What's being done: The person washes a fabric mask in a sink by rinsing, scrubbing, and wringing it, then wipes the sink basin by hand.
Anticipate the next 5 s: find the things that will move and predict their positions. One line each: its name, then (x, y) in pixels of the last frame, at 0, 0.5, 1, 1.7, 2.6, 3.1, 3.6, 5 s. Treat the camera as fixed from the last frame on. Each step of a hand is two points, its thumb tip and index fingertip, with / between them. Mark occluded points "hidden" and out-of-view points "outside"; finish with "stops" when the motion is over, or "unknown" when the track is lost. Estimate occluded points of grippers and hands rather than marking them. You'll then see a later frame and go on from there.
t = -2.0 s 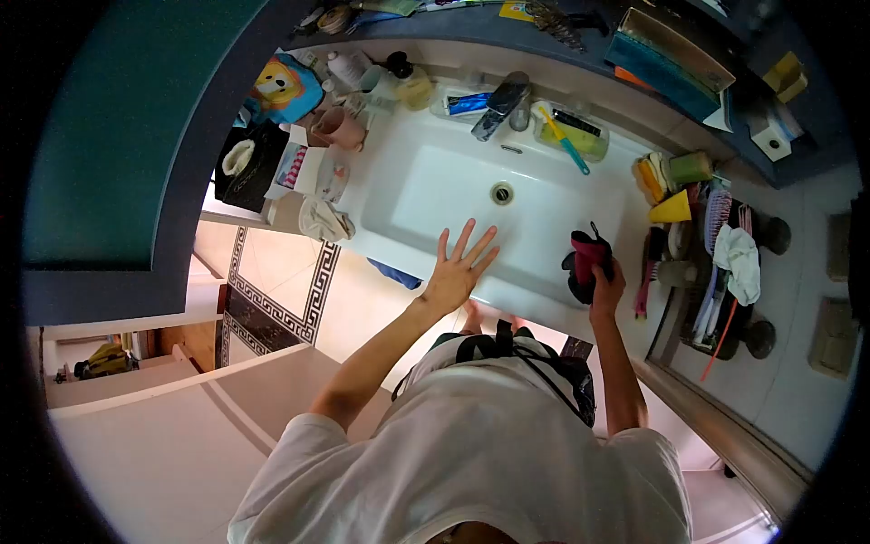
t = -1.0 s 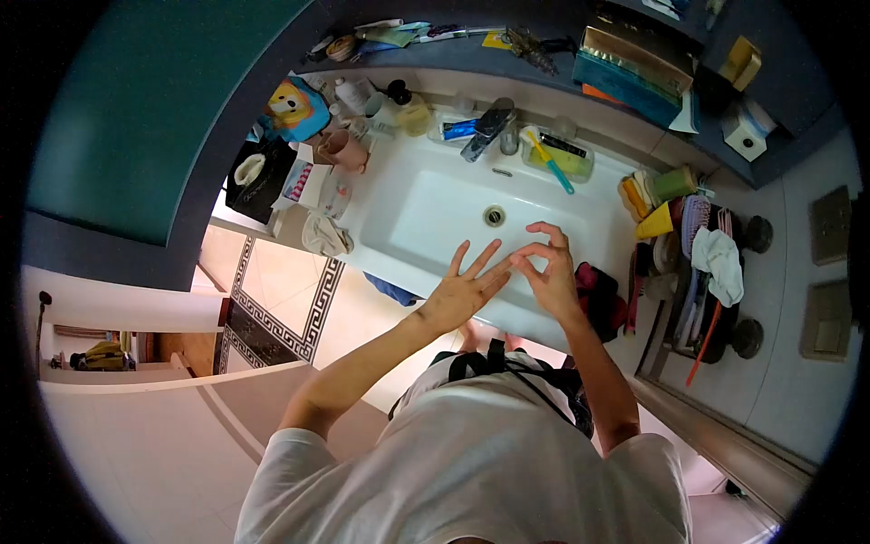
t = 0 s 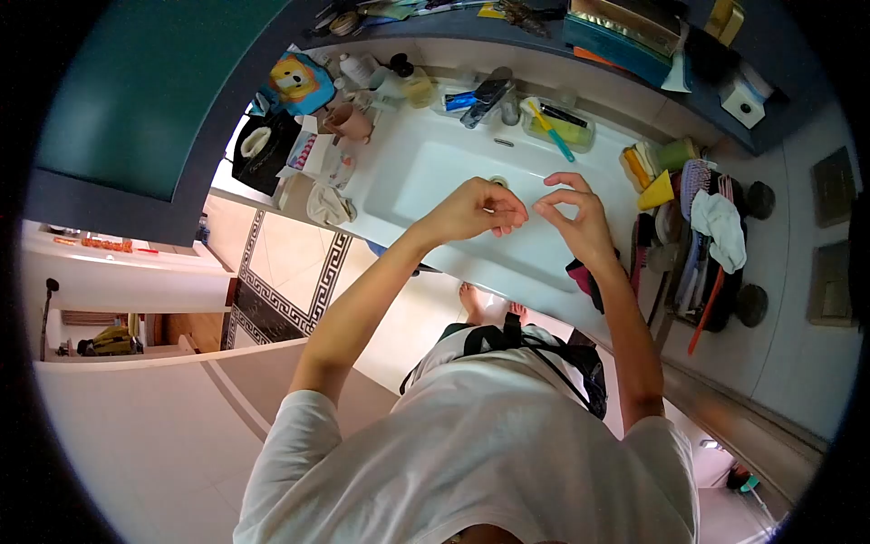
left hand: (521, 221)/(524, 219) (513, 210)/(500, 196) (517, 224)/(510, 199) (499, 218)/(502, 203) (526, 225)/(513, 185) (511, 207)/(510, 198) (515, 205)/(520, 196) (510, 215)/(511, 206)
right hand: (538, 211)/(540, 204) (543, 197)/(535, 211) (505, 213)/(521, 221) (520, 212)/(521, 212) (522, 202)/(522, 196) (524, 198)/(520, 203) (524, 204)/(524, 202) (500, 224)/(503, 220)

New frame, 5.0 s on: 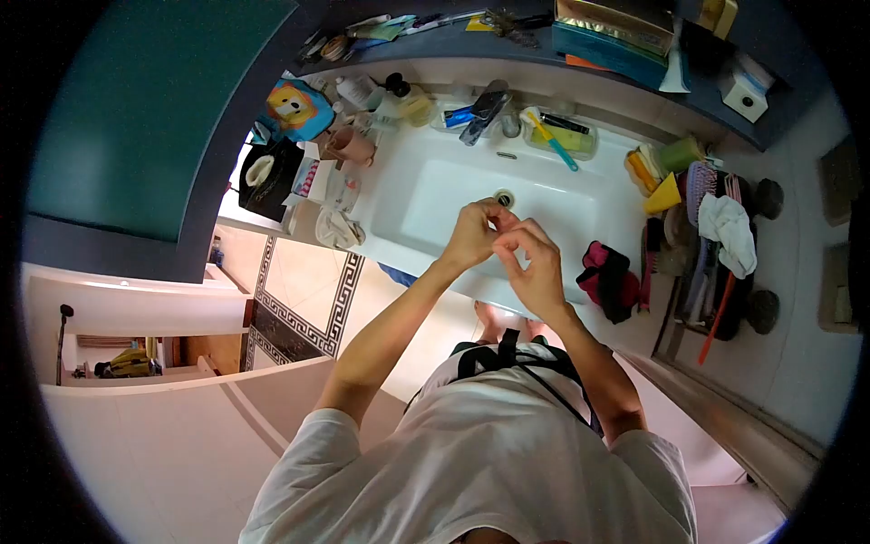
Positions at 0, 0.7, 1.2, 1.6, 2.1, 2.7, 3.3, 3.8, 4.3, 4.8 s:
pink and black fabric mask: (609, 280) (609, 280) (609, 280) (609, 280) (596, 266) (599, 260) stops
left hand: (512, 235)/(513, 226) (514, 233)/(514, 232) (516, 229)/(515, 229) (516, 230)/(502, 224) (511, 217)/(512, 199) (484, 212)/(489, 191) (472, 109)/(466, 97) (456, 95)/(466, 97) (467, 157)/(477, 155) (514, 242)/(525, 250)
right hand: (501, 247)/(504, 244) (527, 230)/(526, 229) (522, 233)/(520, 235) (537, 238)/(525, 236) (602, 279)/(608, 263) (588, 289)/(601, 255) stops

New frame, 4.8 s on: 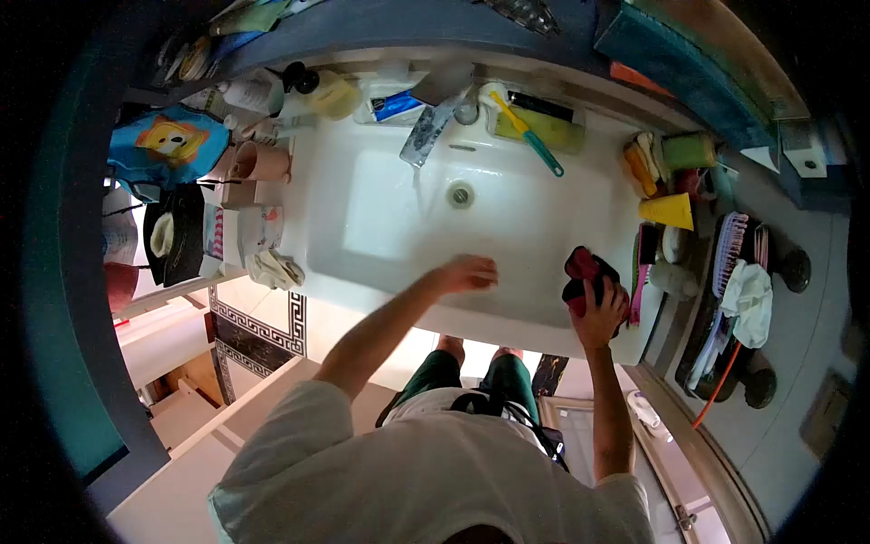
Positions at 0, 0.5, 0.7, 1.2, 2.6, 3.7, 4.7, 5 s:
left hand: (484, 261)/(496, 266) (439, 173)/(463, 165) (554, 258)/(556, 237) (510, 232)/(514, 201) (429, 155)/(431, 118) (475, 193)/(466, 167) (464, 194)/(472, 172) (461, 195)/(465, 169)

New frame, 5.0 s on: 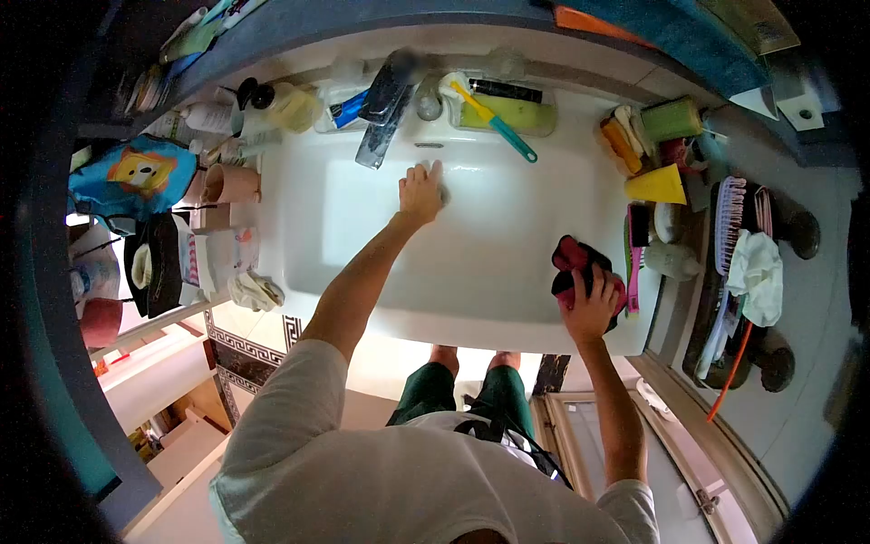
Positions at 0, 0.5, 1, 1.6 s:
left hand: (434, 195)/(436, 167) (434, 193)/(441, 165) (444, 189)/(445, 174) (500, 296)/(519, 282)

